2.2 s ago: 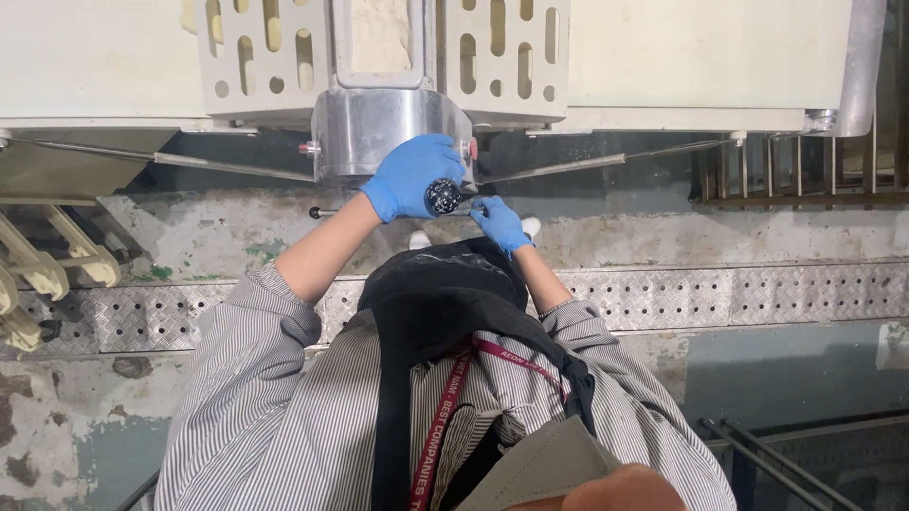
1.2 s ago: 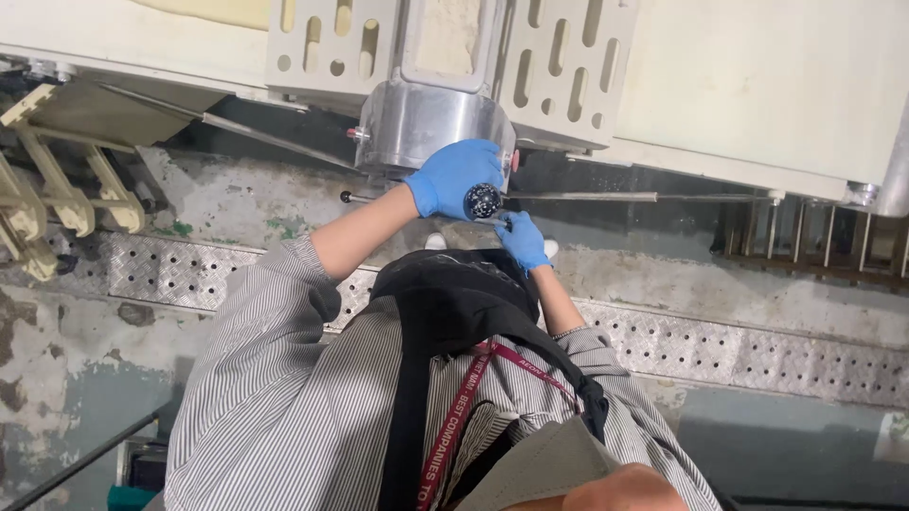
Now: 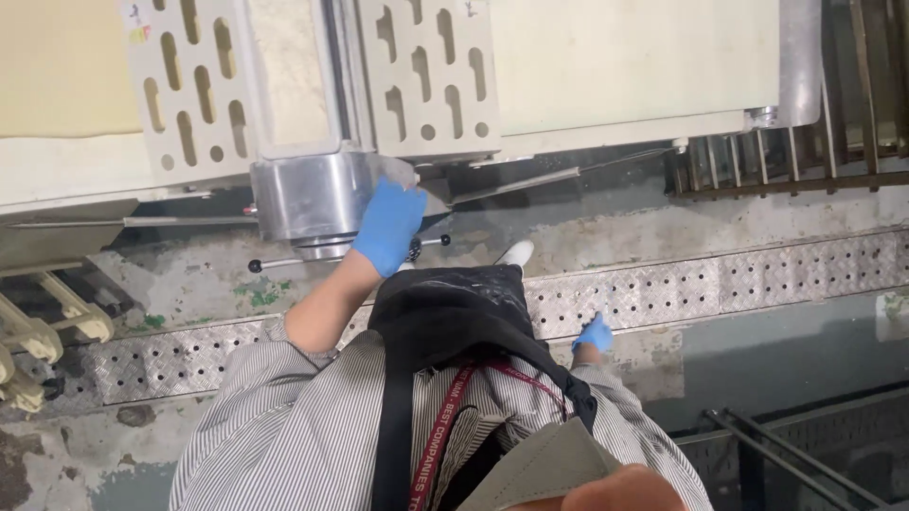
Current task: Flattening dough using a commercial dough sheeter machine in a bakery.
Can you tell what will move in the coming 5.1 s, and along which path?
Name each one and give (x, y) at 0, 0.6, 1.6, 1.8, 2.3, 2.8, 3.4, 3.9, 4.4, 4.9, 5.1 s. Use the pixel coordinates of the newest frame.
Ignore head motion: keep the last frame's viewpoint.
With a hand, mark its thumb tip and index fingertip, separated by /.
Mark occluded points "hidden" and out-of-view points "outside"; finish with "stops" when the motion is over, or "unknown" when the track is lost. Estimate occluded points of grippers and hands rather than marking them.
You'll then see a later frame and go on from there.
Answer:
pale yellow dough sheet: (64, 64) (64, 64) (442, 78) (452, 90) (499, 87) (505, 95) (558, 88) (568, 96) (556, 113) stops
thickness lever with speckled black knob: (409, 248) (347, 344) stops
metal control bar with black ball ends: (349, 254) (349, 254) (349, 254) (349, 254) (349, 254) (349, 254) (336, 304) (326, 313) hidden hidden hidden
left hand: (416, 207)/(419, 197) (448, 130)/(422, 90) (502, 132)/(455, 109) (531, 135)/(500, 117) (551, 128)/(550, 127) (417, 221)/(391, 225) (376, 269)/(385, 277) (451, 221)/(442, 218) (429, 175)/(428, 164) (442, 151)/(437, 141) (436, 155)/(436, 143)
right hand: (595, 310)/(588, 322) (647, 244)/(655, 235) (598, 82)/(625, 47) (595, 73)/(610, 37) (598, 38)/(609, 24) (512, 102)/(508, 58) (589, 141)/(607, 100) (612, 141)/(629, 102) (691, 77)/(698, 67) (707, 75)/(708, 75) (698, 79)/(703, 78)

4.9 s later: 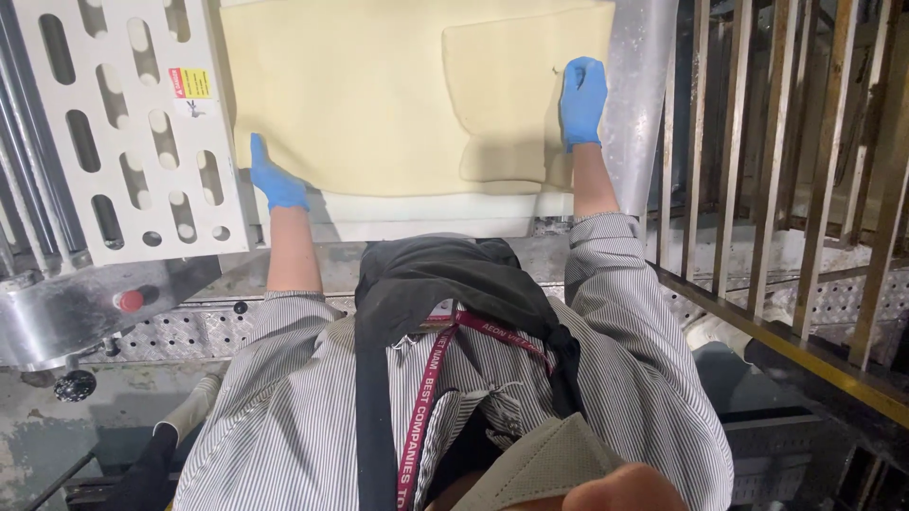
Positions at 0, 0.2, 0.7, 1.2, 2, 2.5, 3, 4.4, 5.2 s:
pale yellow dough sheet: (419, 95) (418, 93) (412, 85) (415, 88) (491, 97) (486, 103) (485, 113) (386, 6) (354, 65)
left hand: (257, 134)/(261, 119) (257, 138)/(267, 120) (257, 139)/(267, 122) (264, 122)/(262, 114) (519, 57)/(525, 28) (542, 39)/(532, 11) (566, 71)/(609, 19) (274, 33)/(297, 4) (290, 36)/(271, 31)
right hand: (569, 66)/(570, 65) (558, 69)/(562, 69) (576, 50)/(577, 51) (638, 0)/outside (516, 137)/(533, 134) (552, 135)/(558, 133) (592, 139)/(611, 140) (457, 56)/(437, 33) (393, 51)/(410, 50)

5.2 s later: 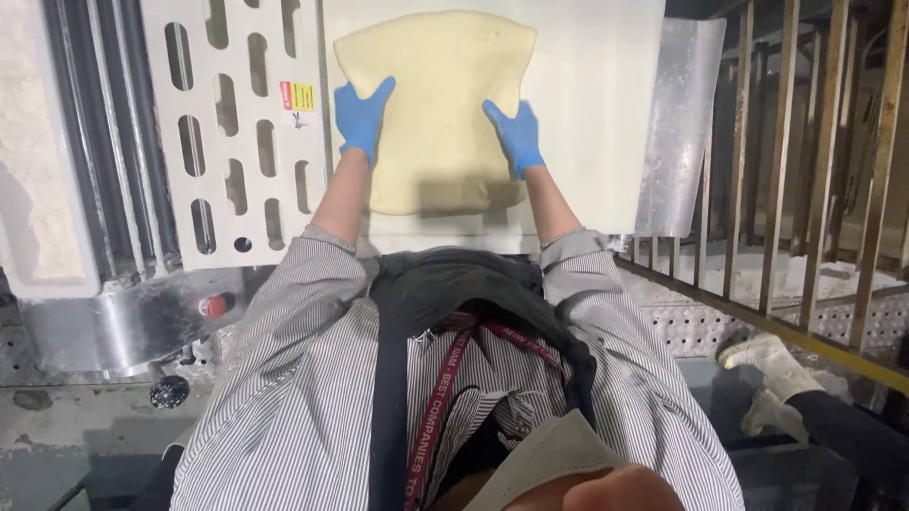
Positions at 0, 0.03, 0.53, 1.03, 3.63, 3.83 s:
pale yellow dough sheet: (438, 114) (438, 121) (435, 143) (445, 123) (488, 109) (488, 109)
thickness lever with speckled black knob: (169, 392) (169, 392) (169, 392) (169, 392) (89, 306) (91, 317)
left hand: (396, 87)/(373, 80) (399, 91)/(373, 77) (395, 128)/(360, 127) (385, 137)/(355, 135) (70, 295)/(100, 300) (68, 303)/(100, 307)
right hand: (487, 104)/(494, 104) (485, 105)/(497, 102) (498, 152)/(511, 155) (502, 159)/(536, 144) (520, 24)/(524, 17) (473, 155)/(507, 122)

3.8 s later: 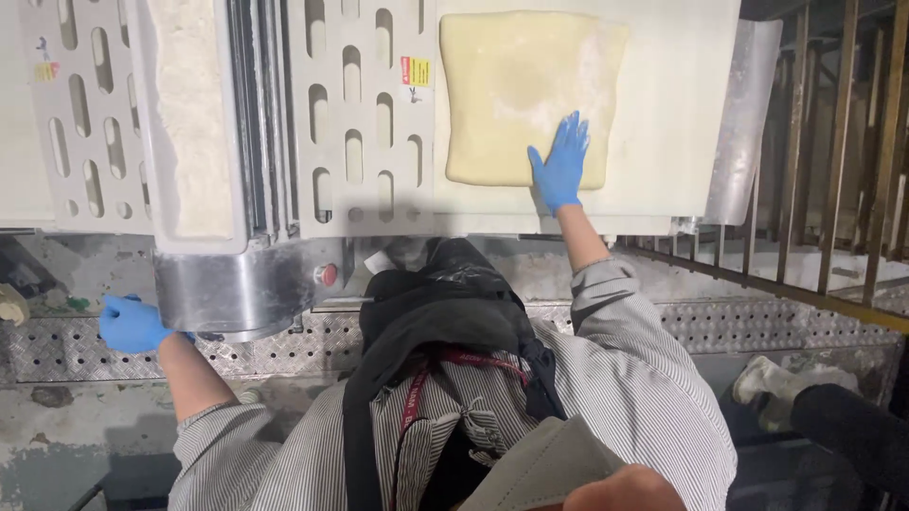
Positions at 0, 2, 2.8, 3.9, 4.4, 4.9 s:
thickness lever with speckled black knob: (125, 308) (143, 294) (138, 329) (202, 322) (202, 311) (202, 311)
metal control bar with black ball ends: (284, 309) (284, 309) (284, 309) (284, 309) (329, 311) (342, 299)
left hand: (100, 293)/(132, 297) (128, 281)/(158, 289) (109, 316)/(141, 321) (205, 310)/(211, 302) (290, 316)/(273, 290) (311, 318)/(282, 276)
right hand: (529, 149)/(568, 116) (524, 54)/(532, 65) (495, 188)/(513, 146) (488, 203)/(490, 186) (474, 199)/(484, 189) (478, 193)/(489, 185)

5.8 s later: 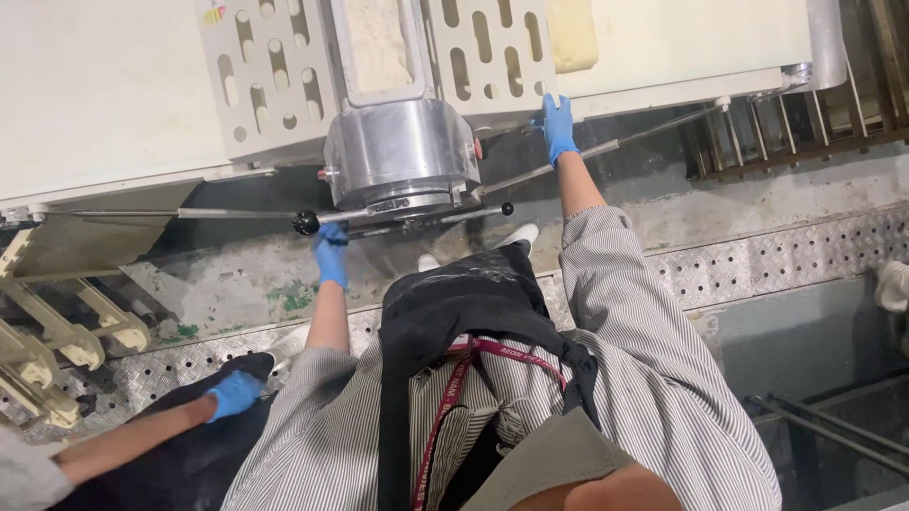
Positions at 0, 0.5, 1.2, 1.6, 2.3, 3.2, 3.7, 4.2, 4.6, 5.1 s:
thickness lever with speckled black knob: (305, 223) (311, 219) (322, 221) (440, 201) (441, 211) (480, 197) stops
metal control bar with black ball ends: (419, 223) (427, 222) (430, 218) (422, 234) (436, 232) (452, 221) (453, 219) (455, 216) (448, 218) (445, 219)
left hand: (326, 214)/(324, 202) (299, 202)/(322, 211) (300, 205)/(323, 208) (452, 190)/(456, 171) (480, 206)/(502, 172) (507, 193)/(513, 176) (504, 188)/(514, 178) (498, 190)/(508, 182) stops
right hand: (547, 91)/(549, 90) (534, 131)/(554, 117) (495, 217)/(498, 214) (485, 236)/(489, 204) (482, 229)/(488, 202) (491, 224)/(497, 216) (502, 193)/(501, 203) (503, 200)/(503, 204) (502, 208)/(508, 206) (500, 211)/(507, 205)

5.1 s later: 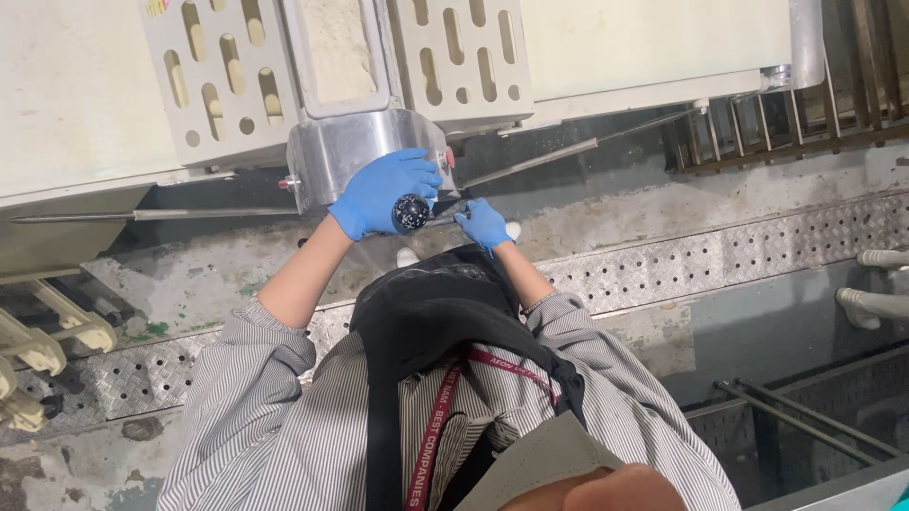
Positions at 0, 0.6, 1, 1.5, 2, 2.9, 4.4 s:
thickness lever with speckled black knob: (411, 213) (410, 213) (445, 209) (446, 205) (446, 205) (444, 211) (394, 295)
metal control bar with black ball ends: (389, 230) (388, 229) (377, 238) (376, 237) (373, 235) (370, 240) hidden
left hand: (423, 211)/(433, 202) (427, 209)/(432, 204) (447, 213)/(438, 201) (458, 211)/(455, 193) (463, 210)/(459, 190) (455, 219)/(457, 199) (404, 275)/(416, 249)
right hand: (454, 216)/(463, 210) (454, 220)/(464, 213) (447, 239)/(455, 200) (445, 238)/(452, 198) (446, 236)/(449, 202) (443, 231)/(446, 205) (454, 250)/(453, 253)

